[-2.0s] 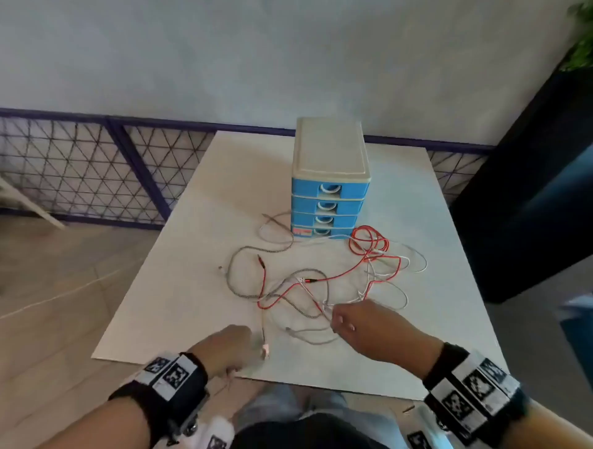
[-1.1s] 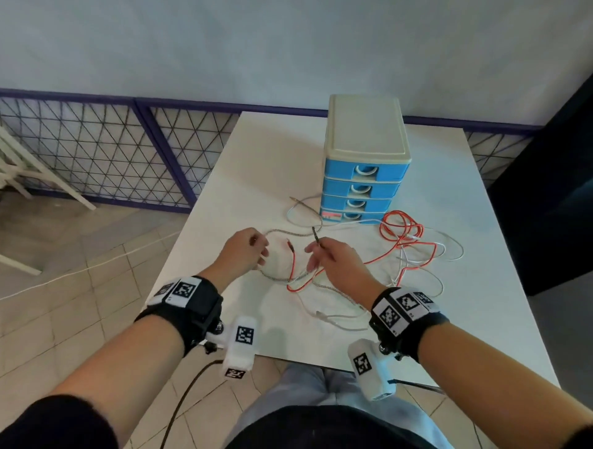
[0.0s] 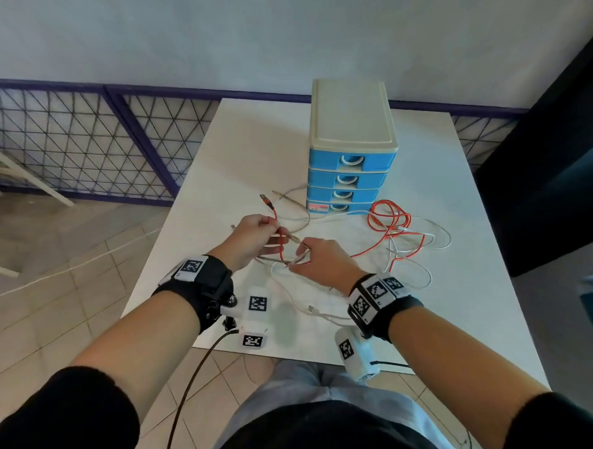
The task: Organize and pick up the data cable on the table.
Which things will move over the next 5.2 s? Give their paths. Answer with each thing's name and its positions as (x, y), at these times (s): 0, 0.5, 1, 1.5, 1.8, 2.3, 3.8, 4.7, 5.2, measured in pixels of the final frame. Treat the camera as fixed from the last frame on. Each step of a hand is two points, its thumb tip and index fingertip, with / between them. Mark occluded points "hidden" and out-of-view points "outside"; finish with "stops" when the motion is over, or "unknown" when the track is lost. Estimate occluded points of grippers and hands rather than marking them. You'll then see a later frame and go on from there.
bunch of red, white and grey data cables: (347, 245) (366, 241) (367, 241) (345, 241) (348, 245) (345, 254) (349, 245) (365, 235) (346, 239)
left hand: (276, 220)/(281, 225) (296, 236)/(287, 245) (281, 229)/(287, 229) (289, 267)/(299, 271) (288, 220)/(297, 221) (327, 221)/(331, 225) (365, 224)/(346, 201) (332, 246)/(332, 237) (328, 305)/(323, 294)
right hand: (289, 266)/(298, 256) (304, 248)/(313, 254) (308, 249)/(321, 255) (310, 231)/(329, 242) (333, 216)/(330, 228) (328, 208)/(320, 216) (357, 166)/(343, 175) (405, 139)/(397, 156) (370, 152)/(363, 170)

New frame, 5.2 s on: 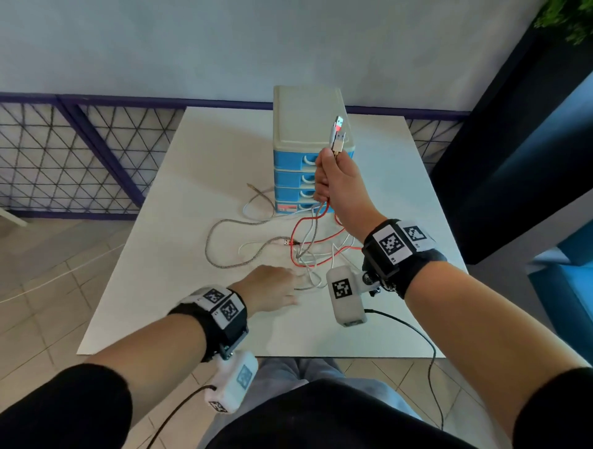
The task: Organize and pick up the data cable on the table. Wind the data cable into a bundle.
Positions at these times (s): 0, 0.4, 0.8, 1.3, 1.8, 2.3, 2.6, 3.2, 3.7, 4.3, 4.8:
bunch of red, white and grey data cables: (310, 231) (321, 251) (317, 256) (320, 232) (325, 235) (321, 228) (320, 231) (315, 243) (323, 244) (320, 241) (313, 241)
left hand: (300, 299)/(295, 290) (310, 238)/(307, 249) (292, 219)/(292, 217) (332, 235)/(321, 206) (312, 232)/(309, 207) (285, 250)/(282, 250) (294, 265)/(284, 261) (312, 221)/(312, 228) (316, 242)/(301, 249) (290, 230)/(296, 229) (302, 210)/(299, 210)
right hand: (326, 150)/(320, 166) (302, 194)/(303, 210) (309, 202)/(309, 221) (310, 167)/(305, 184) (338, 140)/(332, 153) (380, 121)/(365, 129) (353, 130)/(338, 137) (352, 115)/(346, 133) (365, 139)/(356, 153) (371, 143)/(363, 158) (303, 207)/(320, 212)

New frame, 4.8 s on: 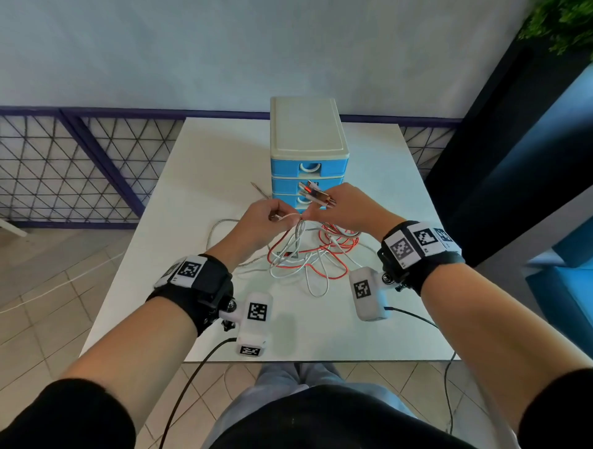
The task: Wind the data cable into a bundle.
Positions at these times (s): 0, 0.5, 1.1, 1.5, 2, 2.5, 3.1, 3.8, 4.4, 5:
bunch of red, white and grey data cables: (310, 245) (314, 245) (322, 241) (324, 241) (330, 237) (337, 231) (335, 233) (323, 235) (320, 237) (318, 231)
left hand: (299, 216)/(296, 216) (297, 216)/(279, 230) (272, 222)/(264, 246) (264, 229)/(250, 253) (250, 223)/(239, 246) (264, 238)/(261, 247) (249, 227)/(241, 253) (268, 224)/(271, 226) (303, 158)/(302, 160) (302, 203)/(301, 205)
right hand: (300, 213)/(316, 218) (304, 219)/(322, 220) (324, 204)/(342, 208) (341, 196)/(351, 201) (360, 188)/(363, 192) (336, 198)/(343, 172) (344, 177)/(345, 191) (324, 164)/(315, 177) (309, 174)/(296, 182) (326, 149)/(315, 161)

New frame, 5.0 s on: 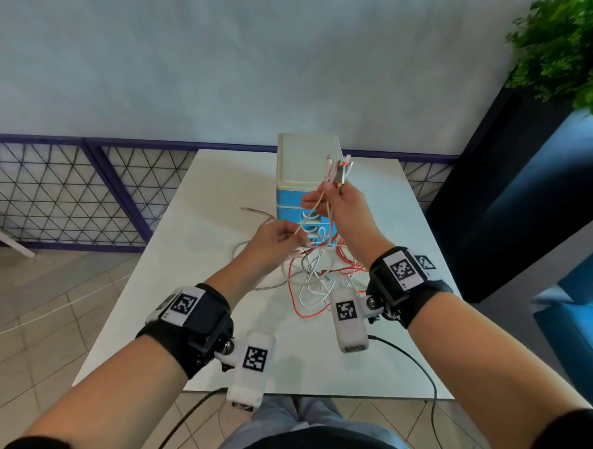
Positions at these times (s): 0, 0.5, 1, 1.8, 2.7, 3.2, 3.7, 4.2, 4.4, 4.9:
bunch of red, white and grey data cables: (320, 259) (326, 252) (320, 264) (321, 278) (312, 278) (313, 268) (309, 270) (304, 271) (306, 271) (312, 249)
left hand: (305, 232)/(304, 234) (274, 264)/(261, 282) (303, 236)/(312, 222) (342, 243)/(326, 267) (311, 244)/(319, 256) (315, 237)/(324, 246) (321, 247)/(300, 215) (306, 255)/(296, 246) (306, 251)/(301, 250) (237, 229)/(248, 237)
right hand: (329, 183)/(318, 193) (364, 165)/(356, 172) (337, 191)/(334, 197) (343, 183)/(337, 196) (372, 181)/(370, 193) (334, 203)/(318, 214) (311, 233)/(305, 250) (314, 237)/(305, 244) (317, 234)/(310, 242) (352, 210)/(355, 230)

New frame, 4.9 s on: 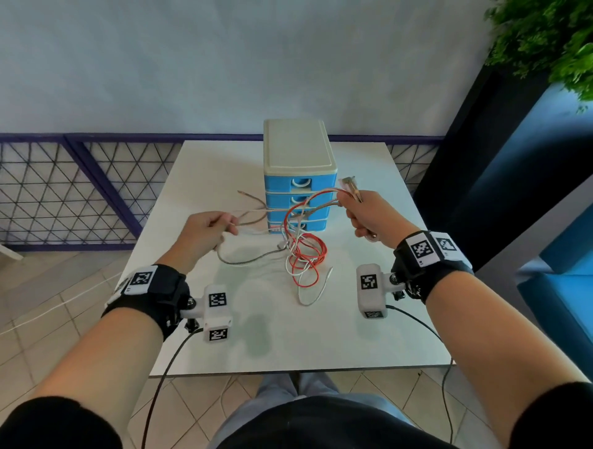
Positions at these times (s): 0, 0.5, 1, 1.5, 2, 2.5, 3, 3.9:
bunch of red, white and grey data cables: (301, 231) (311, 233) (304, 239) (304, 241) (287, 234) (301, 230) (293, 226) (275, 233)
left hand: (227, 216)/(238, 223) (189, 248)/(195, 255) (265, 205)/(270, 203) (301, 195)/(298, 218) (276, 251)/(266, 249) (248, 254)/(248, 256) (248, 207)/(260, 224) (237, 203)/(249, 199)
right hand: (339, 190)/(342, 210) (375, 186)/(369, 201) (320, 195)/(316, 211) (312, 210)/(311, 221) (340, 187)/(334, 194) (356, 172)/(347, 179) (356, 166)/(348, 174) (317, 179)/(315, 194)

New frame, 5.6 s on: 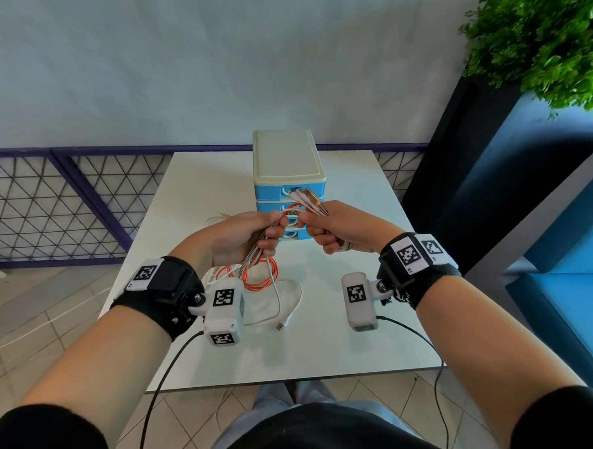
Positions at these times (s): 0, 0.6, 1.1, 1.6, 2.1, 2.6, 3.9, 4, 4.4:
bunch of red, white and grey data cables: (276, 239) (288, 237) (292, 237) (301, 243) (306, 251) (300, 246) (293, 247) (293, 247) (291, 236)
left hand: (279, 211)/(285, 225) (290, 211)/(291, 225) (306, 231)/(307, 226) (326, 250)/(325, 259) (313, 266)/(305, 274) (288, 234)/(287, 261) (287, 228)/(286, 244) (283, 233)/(285, 244) (276, 229)/(264, 257)
right hand: (298, 214)/(302, 226) (301, 183)/(295, 213) (292, 200)/(287, 223) (319, 181)/(313, 202) (329, 176)/(324, 192) (334, 172)/(333, 186) (288, 260)/(286, 255) (291, 251)/(287, 251) (293, 232)/(290, 228)

